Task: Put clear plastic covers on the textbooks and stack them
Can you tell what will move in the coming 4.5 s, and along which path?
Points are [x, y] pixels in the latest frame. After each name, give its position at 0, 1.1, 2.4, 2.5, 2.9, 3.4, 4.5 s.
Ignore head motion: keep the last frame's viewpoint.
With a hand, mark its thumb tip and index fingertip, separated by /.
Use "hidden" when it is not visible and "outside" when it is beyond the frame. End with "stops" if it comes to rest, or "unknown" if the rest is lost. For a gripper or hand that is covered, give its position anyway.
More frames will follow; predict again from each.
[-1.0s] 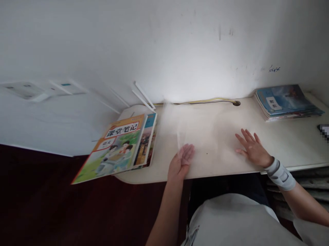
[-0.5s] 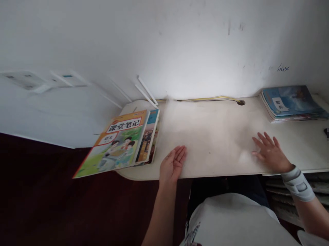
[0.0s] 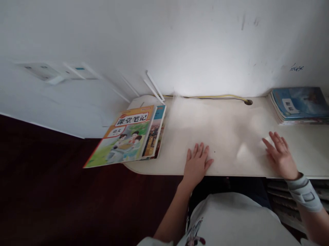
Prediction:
orange Chinese class-notes book: [125, 135] [124, 138] [210, 135] [210, 135] [209, 134] [213, 134] [227, 134]
left hand: [211, 160]/[208, 147] [157, 141]/[142, 136] [193, 140]/[194, 135] [192, 140]/[193, 136] [191, 142]/[188, 138] [200, 147]/[195, 134] [244, 156]/[249, 150]
right hand: [266, 153]/[262, 140] [256, 157]/[256, 144] [255, 153]/[254, 143] [255, 153]/[254, 142] [255, 153]/[255, 143] [254, 154]/[255, 143] [259, 150]/[261, 141]

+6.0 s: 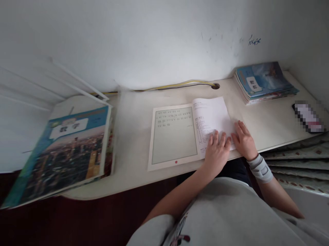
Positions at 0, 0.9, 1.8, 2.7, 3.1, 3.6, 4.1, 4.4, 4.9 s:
orange Chinese class-notes book: [195, 131] [194, 131] [194, 132] [195, 132] [195, 132] [196, 132] [202, 129] [201, 131] [205, 130]
left hand: [227, 146]/[229, 138] [218, 102]/[215, 104] [206, 159]/[202, 136] [205, 155]/[215, 142] [210, 152]/[217, 141] [212, 151]/[220, 142] [183, 149]/[170, 132] [166, 144]/[153, 131] [165, 145]/[159, 136]
right hand: [234, 134]/[234, 123] [230, 135]/[231, 127] [230, 136]/[231, 128] [229, 137]/[232, 127] [229, 138]/[231, 127] [229, 139]/[230, 128] [225, 139]/[224, 128] [218, 140]/[218, 128] [220, 142]/[222, 127]

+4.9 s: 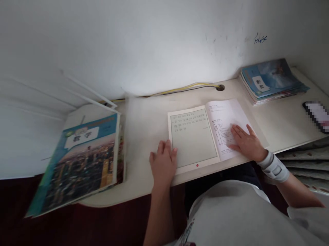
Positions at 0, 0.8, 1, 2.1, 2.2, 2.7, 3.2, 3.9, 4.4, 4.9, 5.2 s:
orange Chinese class-notes book: [212, 133] [212, 133] [212, 131] [218, 130] [217, 129] [218, 129] [218, 130] [218, 132] [232, 132] [230, 129] [231, 129]
clear plastic book cover: [212, 133] [209, 134] [209, 132] [215, 131] [214, 130] [215, 130] [216, 130] [218, 132] [232, 132] [230, 129] [231, 129]
left hand: [174, 149]/[167, 140] [167, 152]/[168, 145] [168, 152]/[168, 145] [168, 151]/[168, 145] [168, 151]/[168, 145] [172, 144]/[174, 141] [171, 138]/[175, 138] [208, 148]/[205, 124] [227, 146]/[222, 132] [207, 150]/[204, 138] [207, 149]/[205, 138]
right hand: [228, 145]/[229, 129] [217, 144]/[219, 124] [218, 144]/[220, 124] [224, 139]/[226, 121] [224, 139]/[226, 121] [224, 139]/[226, 120] [224, 139]/[226, 120] [225, 132]/[220, 122] [252, 120]/[252, 109] [209, 148]/[206, 138] [213, 149]/[208, 138]

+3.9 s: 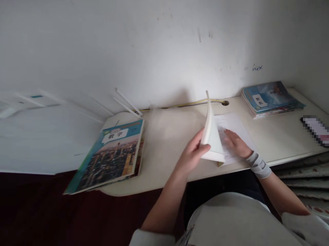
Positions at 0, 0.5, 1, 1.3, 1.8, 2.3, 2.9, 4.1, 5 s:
orange Chinese class-notes book: [220, 137] [233, 139] [232, 136] [232, 136] [233, 136] [230, 136] [223, 136] stops
clear plastic book cover: [220, 137] [233, 139] [232, 136] [232, 136] [233, 136] [232, 136] [220, 137] stops
left hand: [210, 145]/[209, 128] [227, 151]/[224, 138] [210, 154]/[209, 144] [211, 154]/[209, 144] [220, 157]/[216, 149] [221, 157]/[217, 146] [195, 160]/[187, 150] [196, 161]/[189, 152] [196, 157]/[191, 148]
right hand: [227, 138]/[223, 130] [249, 128]/[251, 119] [212, 153]/[210, 144] [215, 154]/[212, 144] [248, 145]/[251, 138] [240, 145]/[243, 133] [209, 155]/[205, 143] [205, 131]/[204, 120] [207, 137]/[206, 132]

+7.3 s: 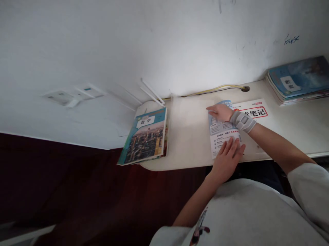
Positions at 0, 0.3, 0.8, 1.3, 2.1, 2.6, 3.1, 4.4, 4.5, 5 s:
orange Chinese class-notes book: [239, 128] [238, 128] [237, 129] [235, 129] [233, 130] [234, 129] [252, 126] [253, 127] [249, 125] [247, 123]
clear plastic book cover: [236, 128] [236, 128] [235, 129] [233, 129] [231, 130] [232, 129] [250, 126] [253, 127] [249, 125] [247, 123]
left hand: [239, 158]/[243, 147] [234, 155]/[241, 146] [236, 153]/[240, 143] [232, 154]/[237, 143] [221, 153]/[217, 141] [180, 136]/[192, 130] [251, 112]/[246, 96] [238, 115]/[232, 108] [232, 123]/[225, 120] [228, 118]/[226, 110]
right hand: [209, 111]/[208, 105] [226, 105]/[229, 96] [223, 114]/[226, 102] [220, 118]/[221, 106] [217, 124]/[220, 110] [224, 111]/[224, 106] [256, 114]/[246, 106] [278, 134]/[282, 124] [277, 126]/[282, 117] [275, 119]/[280, 113]

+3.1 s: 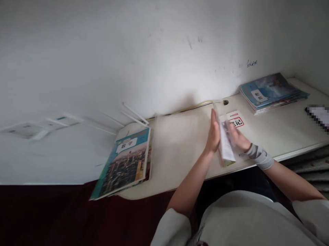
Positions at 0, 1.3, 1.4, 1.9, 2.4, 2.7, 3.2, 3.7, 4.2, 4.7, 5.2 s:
orange Chinese class-notes book: [231, 137] [235, 137] [231, 136] [230, 134] [233, 143] [233, 143] [233, 143] [236, 143] [232, 142] stops
clear plastic book cover: [229, 137] [235, 137] [231, 136] [230, 134] [233, 141] [233, 141] [233, 141] [236, 141] [231, 141] stops
left hand: [228, 124]/[222, 110] [220, 127]/[215, 121] [215, 135]/[209, 133] [212, 131]/[209, 123] [206, 136]/[204, 142] [209, 124]/[208, 127] [204, 128]/[205, 129] [219, 130]/[216, 122] [236, 139]/[229, 128] [210, 134]/[202, 130] [203, 128]/[199, 124]
right hand: [232, 125]/[225, 118] [258, 141]/[260, 131] [256, 133]/[259, 124] [253, 127]/[257, 121] [253, 122]/[256, 123] [251, 120]/[256, 123] [248, 118]/[248, 117] [246, 116]/[246, 114] [228, 128]/[227, 121] [242, 128]/[244, 119] [235, 125]/[233, 118]

